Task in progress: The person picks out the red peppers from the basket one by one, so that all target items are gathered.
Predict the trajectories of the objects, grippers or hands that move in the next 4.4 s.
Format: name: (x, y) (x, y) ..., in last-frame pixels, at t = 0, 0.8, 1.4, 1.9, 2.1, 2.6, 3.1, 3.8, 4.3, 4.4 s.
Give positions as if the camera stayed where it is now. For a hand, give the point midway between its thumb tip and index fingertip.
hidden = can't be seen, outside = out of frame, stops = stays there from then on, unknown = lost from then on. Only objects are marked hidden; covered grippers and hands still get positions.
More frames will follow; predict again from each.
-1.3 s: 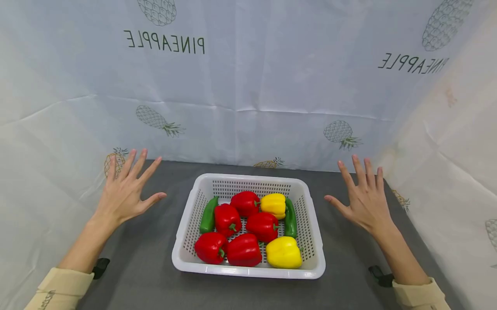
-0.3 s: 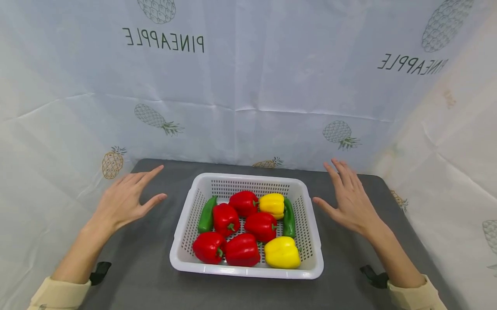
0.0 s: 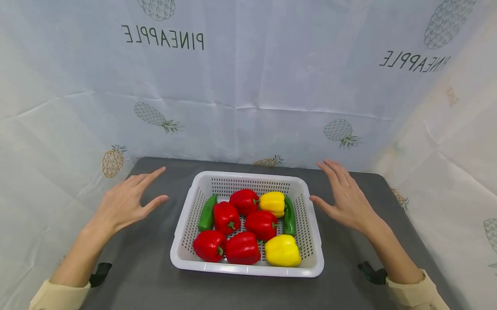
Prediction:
left hand: (162, 186) (164, 199) (173, 212) (179, 224) stops
right hand: (317, 182) (295, 187) (279, 193) (270, 205) (268, 208) (264, 215) (265, 218) (263, 220) stops

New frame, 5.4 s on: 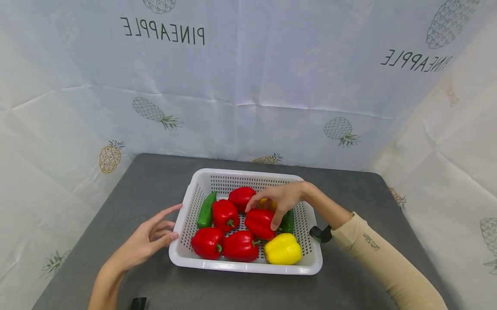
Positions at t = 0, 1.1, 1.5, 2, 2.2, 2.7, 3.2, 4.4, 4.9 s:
red bell pepper: (261, 224) (277, 201) (287, 194) (304, 185) (310, 185) (324, 183) (330, 189) (326, 200) (327, 200)
right hand: (259, 223) (277, 198) (289, 191) (308, 182) (316, 181) (329, 180) (335, 185) (331, 195) (333, 193)

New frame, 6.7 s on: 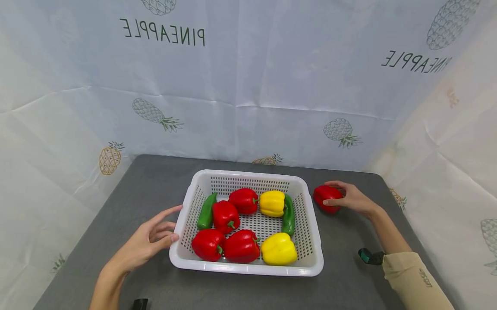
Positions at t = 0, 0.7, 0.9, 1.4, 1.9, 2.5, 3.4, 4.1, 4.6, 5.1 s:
right hand: (327, 194) (328, 196) (327, 199) (322, 199) (326, 193) (327, 191) (325, 191) (325, 190) (326, 187) (328, 177)

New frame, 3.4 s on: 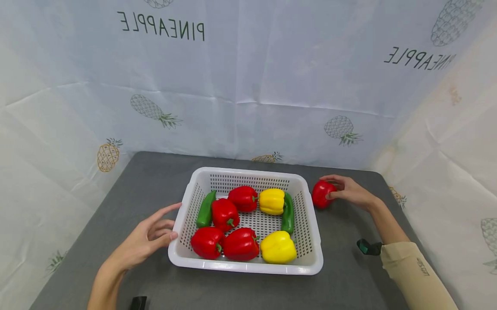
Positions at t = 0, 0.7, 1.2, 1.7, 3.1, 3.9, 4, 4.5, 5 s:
right hand: (326, 189) (325, 189) (326, 185) (328, 176) (266, 173) (247, 189) (244, 193) (238, 199) (238, 199)

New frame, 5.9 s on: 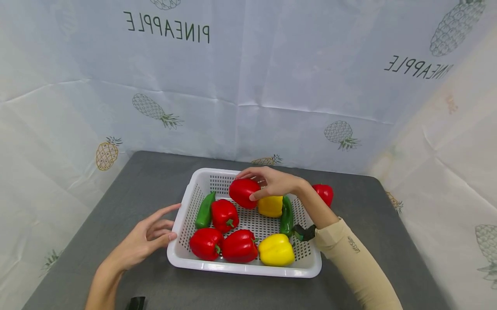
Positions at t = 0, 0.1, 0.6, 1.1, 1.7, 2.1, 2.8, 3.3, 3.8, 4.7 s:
red bell pepper: (245, 193) (247, 191) (262, 184) (274, 183) (299, 181) (321, 181) (349, 187) (350, 193) (353, 201) (348, 208)
right hand: (243, 190) (245, 188) (262, 182) (277, 181) (305, 180) (328, 179) (357, 185) (357, 191) (358, 199) (353, 205)

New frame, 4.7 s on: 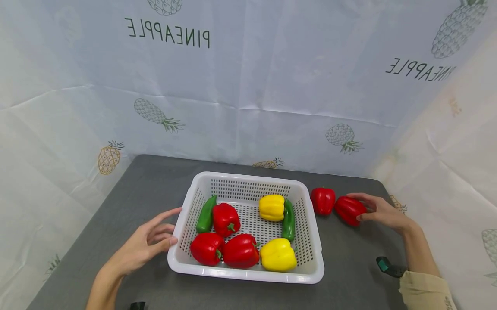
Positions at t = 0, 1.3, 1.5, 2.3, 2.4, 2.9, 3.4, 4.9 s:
right hand: (355, 209) (355, 203) (356, 205) (357, 203) (356, 204) (353, 203) (353, 201) (349, 195)

